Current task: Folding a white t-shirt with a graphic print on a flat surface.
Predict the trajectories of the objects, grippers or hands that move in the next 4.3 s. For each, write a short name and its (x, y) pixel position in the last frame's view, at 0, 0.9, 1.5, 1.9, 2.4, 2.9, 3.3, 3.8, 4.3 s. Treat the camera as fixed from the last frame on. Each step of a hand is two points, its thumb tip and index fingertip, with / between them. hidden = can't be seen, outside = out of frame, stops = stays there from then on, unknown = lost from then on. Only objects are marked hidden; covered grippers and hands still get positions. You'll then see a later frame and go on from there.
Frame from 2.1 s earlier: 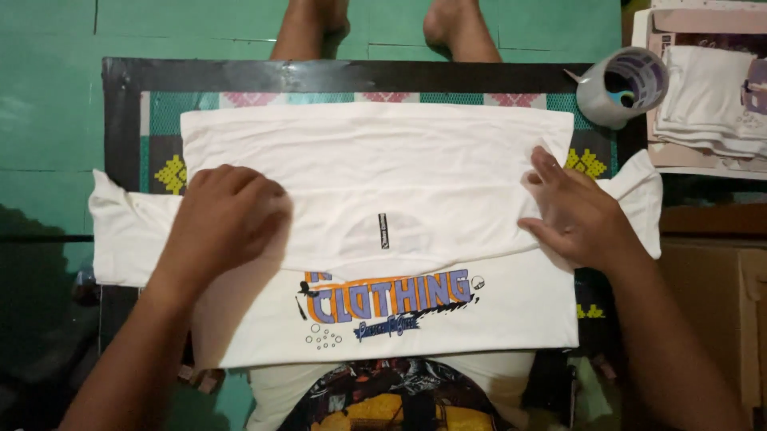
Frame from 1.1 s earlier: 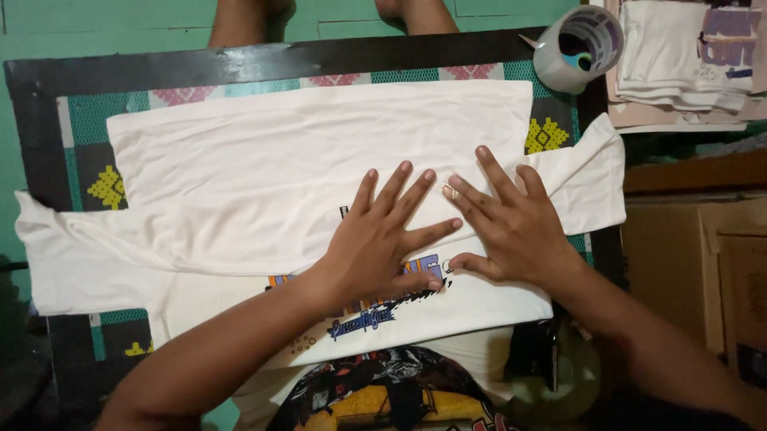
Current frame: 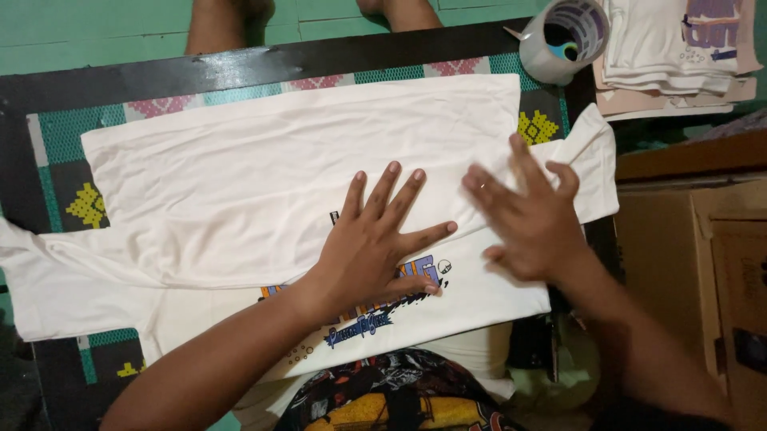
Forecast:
piece of clear tape: (476, 180) (516, 145) (610, 145) (581, 130) (667, 74) (711, 93) (640, 115) (627, 138) (656, 105)
left hand: (440, 296)/(458, 220) (440, 295)/(454, 226) (430, 267)/(439, 218) (423, 271)/(439, 219) (427, 270)/(444, 220) (429, 268)/(447, 218) (430, 271)/(444, 220) (426, 260)/(443, 221) (426, 260)/(442, 221)
right hand: (477, 261)/(463, 181) (625, 133)/(520, 133) (577, 187)/(607, 145) (567, 181)/(573, 140) (572, 138)/(673, 66) (655, 161)/(717, 83) (599, 184)/(641, 119) (607, 174)/(616, 142) (600, 162)/(664, 99)

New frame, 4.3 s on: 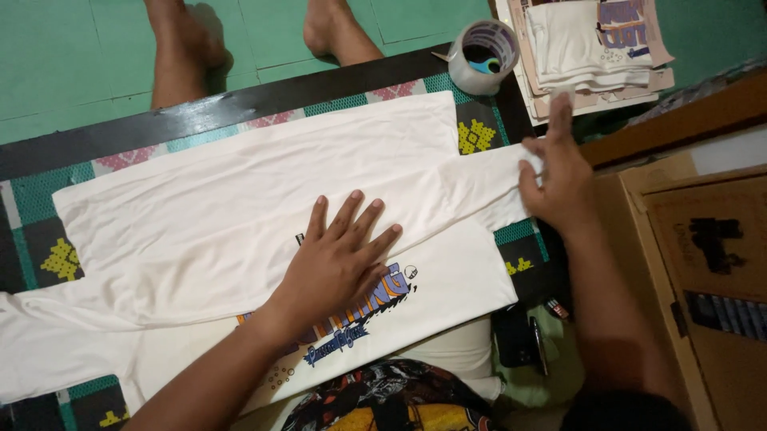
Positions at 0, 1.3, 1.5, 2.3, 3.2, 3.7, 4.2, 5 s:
white t-shirt with graphic print: (285, 248) (287, 248) (285, 248) (294, 246) (299, 246) (293, 256) (293, 263) (304, 256)
piece of clear tape: (561, 103) (242, 244) (237, 251) (242, 237) (242, 236) (239, 240) (312, 153) (418, 126)
left hand: (388, 268)/(398, 230) (28, 317)/(18, 303) (5, 311)/(8, 305) outside outside (163, 317)/(104, 279) (190, 313)/(146, 263) (168, 270)/(158, 256)
right hand: (530, 158)/(563, 97) (288, 283)/(227, 260) (270, 298)/(229, 263) (283, 287)/(236, 246) (281, 286)/(234, 245) (275, 290)/(227, 249) (336, 222)/(304, 163) (440, 196)/(409, 121)

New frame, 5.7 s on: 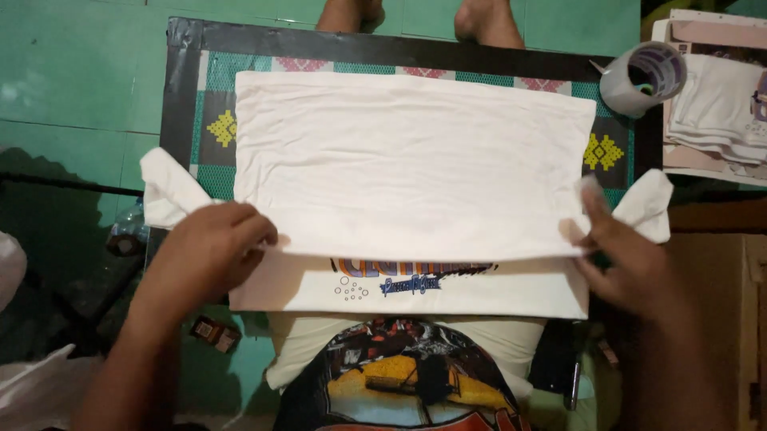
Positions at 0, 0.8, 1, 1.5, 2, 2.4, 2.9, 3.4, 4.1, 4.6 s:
white t-shirt with graphic print: (411, 198) (416, 204) (416, 201) (403, 204) (396, 196) (400, 196) (397, 197) (393, 198) (406, 195) (412, 193)
piece of clear tape: (590, 192) (568, 232) (569, 222) (339, 176) (259, 180) (261, 181) (256, 161) (285, 106) (343, 87) (547, 81)
left hand: (259, 245)/(270, 238) (263, 285)/(263, 272) (278, 266)/(254, 257) (266, 190)/(246, 149) (279, 206)/(251, 139) (279, 205)/(252, 139) (280, 207)/(251, 138) (279, 206)/(243, 137) (313, 166)/(276, 102) (427, 198)/(426, 144)
right hand: (579, 264)/(589, 198) (568, 286)/(565, 233) (562, 286)/(566, 222) (358, 239)/(333, 186) (280, 238)/(256, 184) (278, 235)/(267, 186) (290, 115)/(260, 153) (306, 151)/(281, 112) (363, 139)/(338, 91) (530, 142)/(543, 87)

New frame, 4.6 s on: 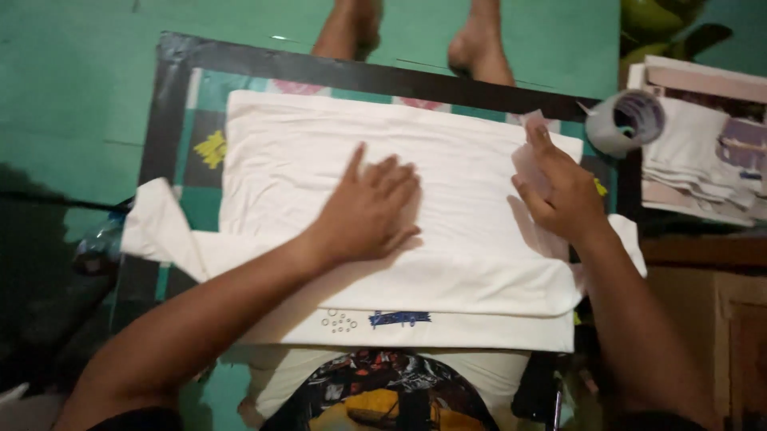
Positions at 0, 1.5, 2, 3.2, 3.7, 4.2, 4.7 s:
piece of clear tape: (535, 123) (490, 177) (554, 126) (556, 192) (558, 196) (550, 208) (565, 222)
left hand: (417, 232)/(417, 178) (473, 244)/(459, 148) (471, 242)/(458, 147) (433, 286)/(451, 256) (321, 228)/(306, 163) (289, 240)/(284, 218) (255, 272)/(246, 251)
right hand: (517, 179)/(530, 128) (532, 180)/(487, 168) (625, 140)/(557, 123) (528, 244)/(544, 200) (529, 251)/(545, 199) (519, 269)/(549, 204) (553, 287)/(563, 224)

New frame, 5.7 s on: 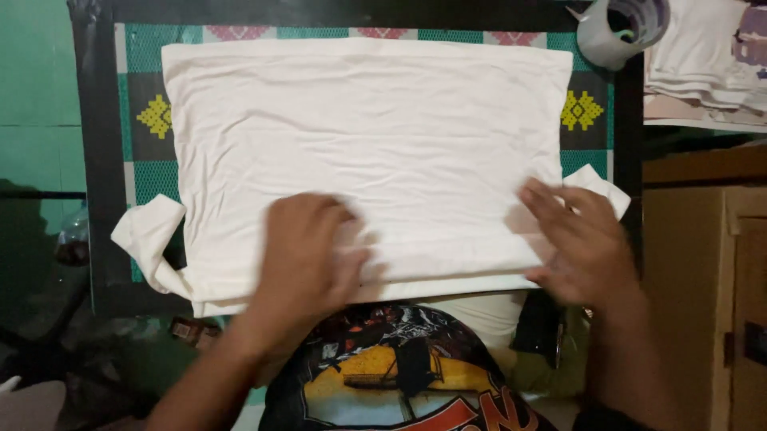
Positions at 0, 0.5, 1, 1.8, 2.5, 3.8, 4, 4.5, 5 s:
piece of clear tape: (532, 192) (463, 191) (486, 173) (444, 208) (526, 134) (413, 176) (451, 122) (633, 43) (592, 80)
left hand: (363, 249)/(356, 220) (451, 231)/(428, 157) (450, 231)/(426, 160) (438, 240)/(395, 162) (419, 249)/(369, 175) (404, 296)/(403, 222) (405, 300)/(402, 222) (408, 298)/(405, 223) (543, 129)/(548, 86)
right hand: (525, 276)/(529, 195) (470, 272)/(457, 193) (569, 161)/(485, 174) (454, 282)/(436, 210) (521, 191)/(525, 140) (465, 196)/(412, 178) (521, 117)/(454, 142) (646, 103)/(640, 52) (657, 144)/(588, 108)

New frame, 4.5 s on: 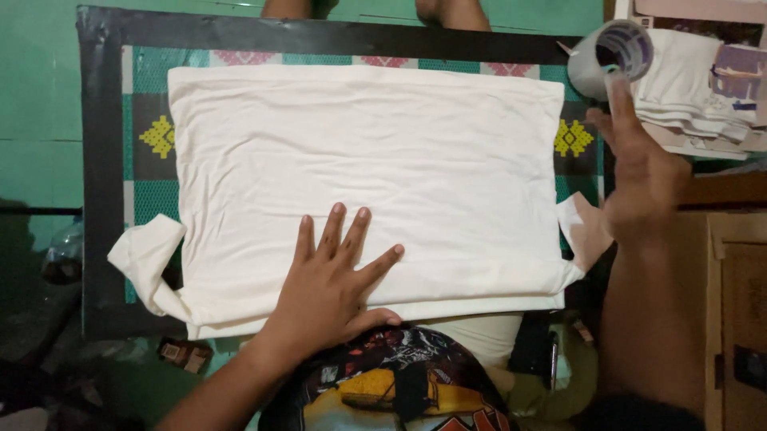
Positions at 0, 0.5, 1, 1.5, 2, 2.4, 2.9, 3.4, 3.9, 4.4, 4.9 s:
piece of clear tape: (616, 84) (579, 117) (581, 116) (620, 128) (588, 166) (598, 177) (569, 206) (541, 234) (563, 168) (524, 238) (528, 238)
left hand: (402, 321)/(400, 247) (533, 158)/(538, 117) (528, 141)/(529, 140) (430, 101)/(451, 60) (256, 243)/(244, 203) (150, 246)/(124, 219) (109, 262)/(97, 246) (204, 301)/(220, 289) (209, 234)/(209, 218) (209, 279)/(226, 272) (201, 279)/(206, 280)
right hand: (630, 140)/(622, 91) (641, 178)/(575, 142) (639, 174)/(573, 120) (634, 176)/(613, 126) (544, 225)/(586, 165) (566, 225)/(595, 171) unknown

